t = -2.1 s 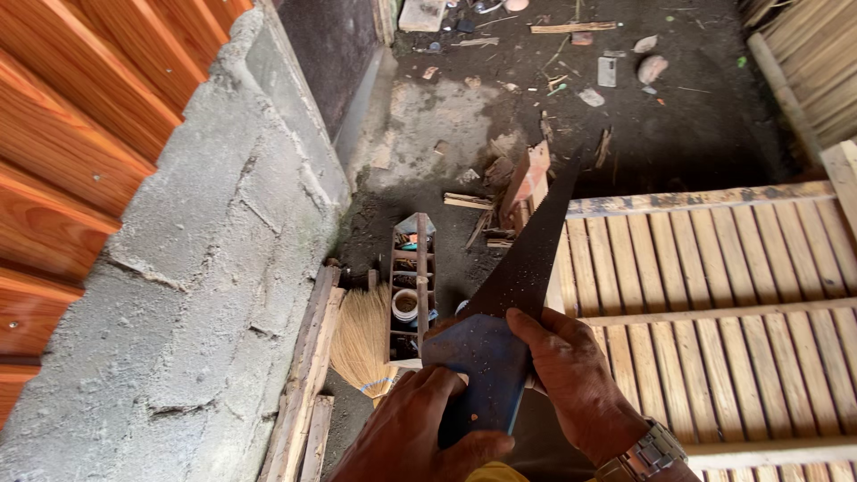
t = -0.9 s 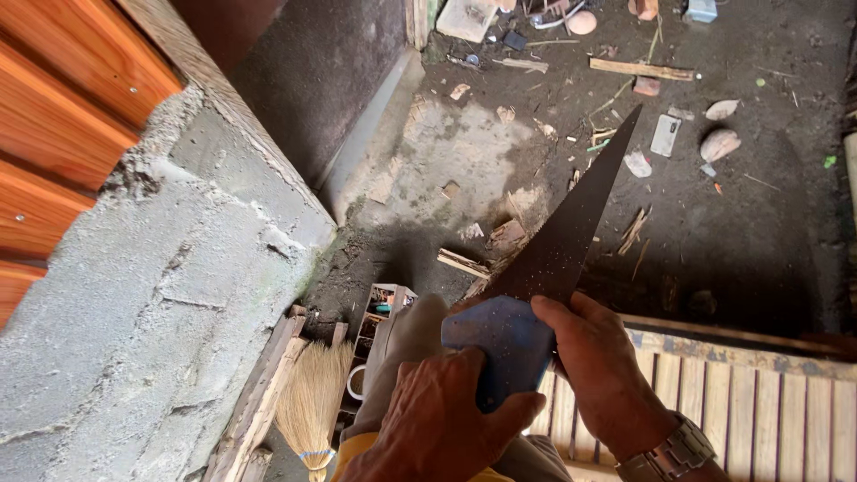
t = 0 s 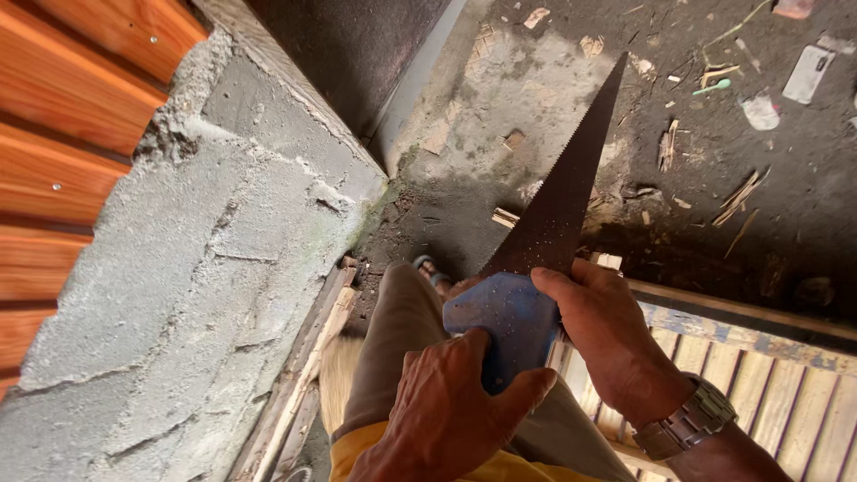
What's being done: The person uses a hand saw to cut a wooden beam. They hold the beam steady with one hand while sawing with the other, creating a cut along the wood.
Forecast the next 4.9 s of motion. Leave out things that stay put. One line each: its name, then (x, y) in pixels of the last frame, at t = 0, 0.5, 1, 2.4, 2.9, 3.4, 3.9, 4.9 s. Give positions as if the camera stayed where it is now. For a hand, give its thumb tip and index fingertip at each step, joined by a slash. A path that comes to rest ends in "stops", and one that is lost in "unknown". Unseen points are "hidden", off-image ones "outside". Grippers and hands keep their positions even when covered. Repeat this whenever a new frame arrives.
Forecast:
hand saw with blue handle: (533, 265) (531, 248) (537, 148) (571, 198) (579, 214) (563, 239) (548, 252) (525, 247)
left hand: (544, 383)/(482, 395) (540, 351)/(478, 365) (493, 185)/(467, 199) (510, 213)/(537, 197) (536, 215)/(551, 214) (527, 229)/(513, 231) (522, 243)/(512, 247) (497, 242)/(485, 245)
right hand: (540, 274)/(530, 289) (545, 258)/(531, 269) (564, 160)/(541, 192) (579, 263)/(632, 263) (589, 261)/(618, 268) (601, 262)/(612, 267) (601, 260)/(622, 273) (548, 268)/(574, 277)

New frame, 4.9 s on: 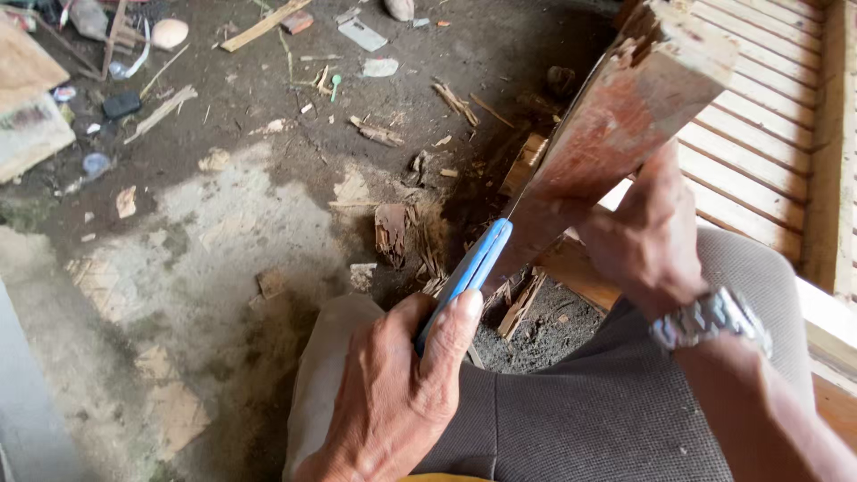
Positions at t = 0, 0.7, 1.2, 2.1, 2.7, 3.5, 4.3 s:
hand saw with blue handle: (499, 225) (475, 258) (463, 265) (469, 259) (469, 260) (486, 238) (532, 166)
left hand: (461, 302)/(444, 358) (426, 339)/(426, 382) (411, 337)/(436, 307) (440, 314)/(452, 285) (442, 318)/(458, 299) (461, 301)/(467, 293) (508, 221)/(509, 232)
right hand: (551, 213)/(591, 158) (533, 221)/(541, 187) (528, 219)/(537, 182) (530, 212)/(541, 185) (529, 215)/(544, 187) (535, 207)/(543, 179) (534, 198)/(547, 160)

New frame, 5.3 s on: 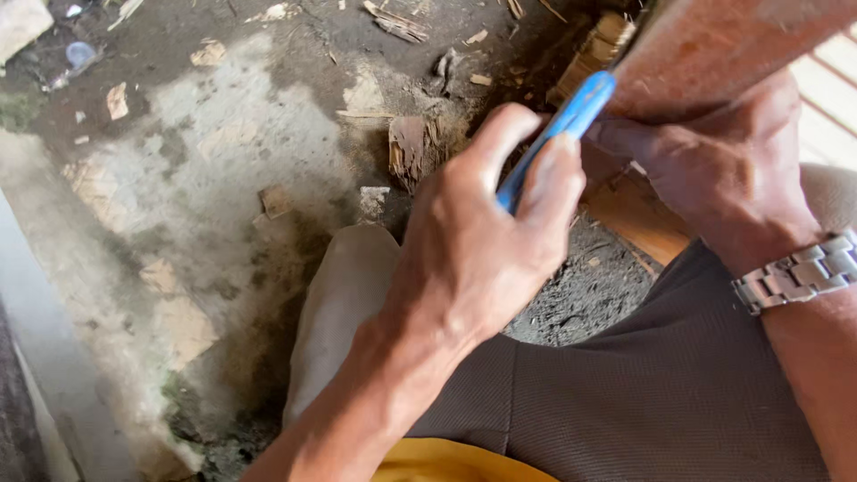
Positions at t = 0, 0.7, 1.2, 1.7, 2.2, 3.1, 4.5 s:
hand saw with blue handle: (600, 82) (567, 126) (585, 115) (582, 110) (568, 131) (516, 215) (561, 128)
left hand: (555, 156)/(553, 185) (518, 220)/(517, 243) (549, 180)/(550, 203) (573, 155)/(556, 190) (532, 208)/(523, 239) (493, 276)/(481, 285) (545, 190)/(529, 202)
right hand: (595, 127)/(618, 82) (572, 133)/(582, 92) (603, 126)/(618, 106) (583, 132)/(610, 93) (577, 124)/(582, 123) (615, 125)/(620, 132) (619, 153)/(695, 102)

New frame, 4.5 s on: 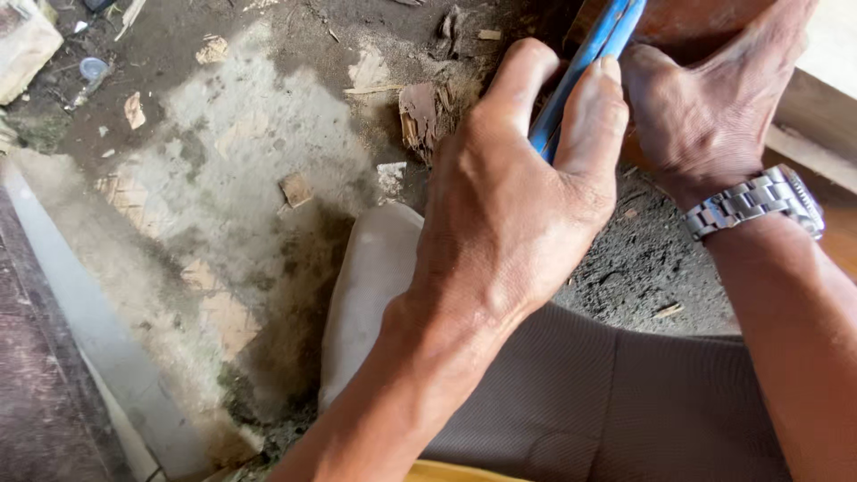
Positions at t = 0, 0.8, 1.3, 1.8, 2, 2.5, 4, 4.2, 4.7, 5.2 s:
hand saw with blue handle: (609, 27) (570, 6) (531, 19) (537, 68) (572, 37) (546, 110) (605, 59) (596, 120) (559, 175) outside
left hand: (593, 108)/(571, 129) (557, 63)/(545, 115) (538, 62)/(537, 108) (541, 102)/(552, 97) (582, 79)/(557, 113) (495, 226)/(490, 276) (609, 89)/(589, 145) (565, 179)/(557, 220) (505, 293)/(494, 318) (648, 48)/(611, 114)
right hand: (663, 75)/outside (486, 265)/(580, 212) (460, 322)/(490, 314) (597, 128)/(644, 103) (633, 119)/(727, 51) (608, 116)/outside (632, 101)/(692, 18) (615, 106)/outside (606, 102)/(719, 2) (630, 100)/outside

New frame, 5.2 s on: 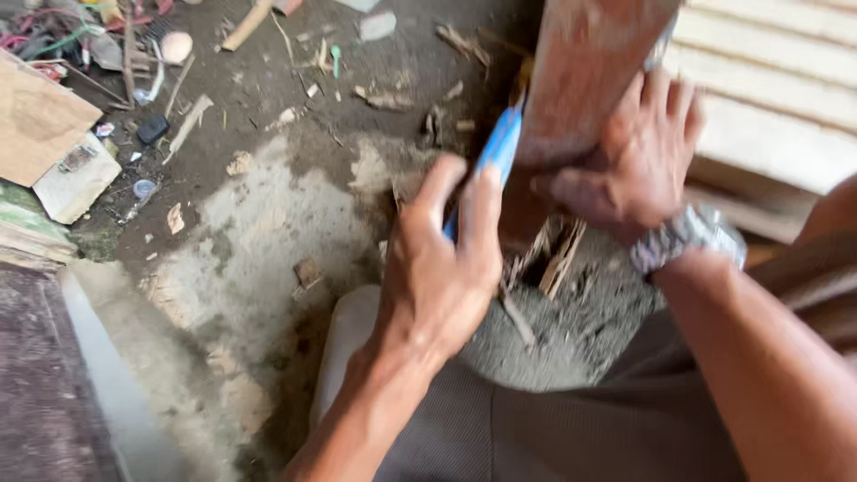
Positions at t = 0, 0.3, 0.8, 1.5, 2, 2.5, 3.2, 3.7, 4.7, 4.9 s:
hand saw with blue handle: (510, 118) (471, 207) (449, 234) (518, 129) (466, 182) (424, 208) (422, 201) (427, 198) (466, 123) (421, 201)
left hand: (490, 171)/(488, 208) (448, 264)/(438, 254) (431, 266)/(433, 279) (493, 187)/(486, 223) (455, 222)/(457, 243) (392, 258)/(386, 242) (407, 247)/(414, 240) (415, 245)/(422, 246) (441, 214)/(449, 230) (411, 253)/(416, 256)
right hand: (549, 184)/(608, 84) (545, 187)/(595, 78) (528, 186)/(598, 101) (540, 187)/(626, 82) (559, 181)/(641, 97) (530, 184)/(593, 87) (537, 179)/(580, 112) (542, 184)/(559, 126) (505, 182)/(548, 126) (507, 204)/(547, 149)

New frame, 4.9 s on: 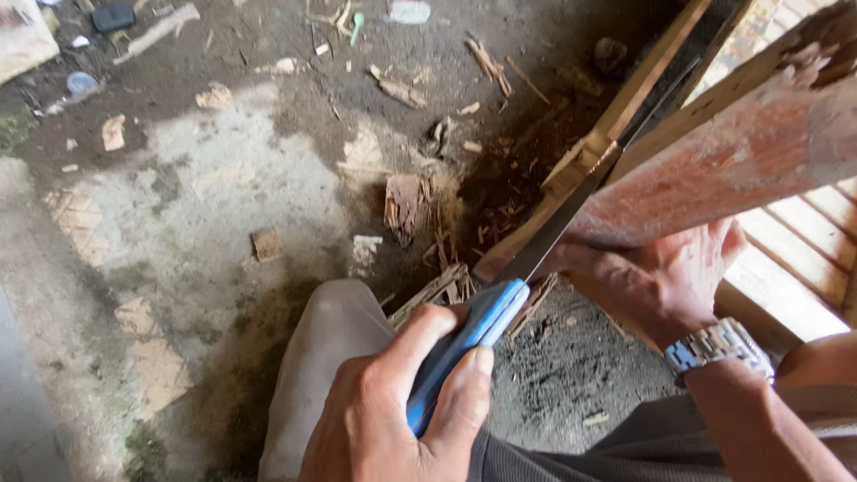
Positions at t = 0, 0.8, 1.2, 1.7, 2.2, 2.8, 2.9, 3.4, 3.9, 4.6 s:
hand saw with blue handle: (516, 278) (579, 215) (504, 289) (530, 270) (581, 218) (569, 220) (534, 254) (564, 233) (574, 216) (561, 228)
left hand: (499, 336)/(492, 334) (563, 279)/(538, 292) (476, 367)/(460, 352) (488, 364)/(480, 365) (523, 312)/(510, 324) (523, 304)/(511, 316) (493, 351)/(482, 348) (510, 330)/(502, 336) (529, 303)/(513, 317) (494, 310)/(493, 332)
right hand: (550, 269)/(597, 223) (570, 256)/(616, 205) (564, 254)/(621, 195) (560, 270)/(633, 198) (575, 248)/(608, 216) (577, 252)/(611, 190) (563, 264)/(593, 201) (589, 239)/(622, 183) (570, 260)/(610, 203) (568, 255)/(610, 197)

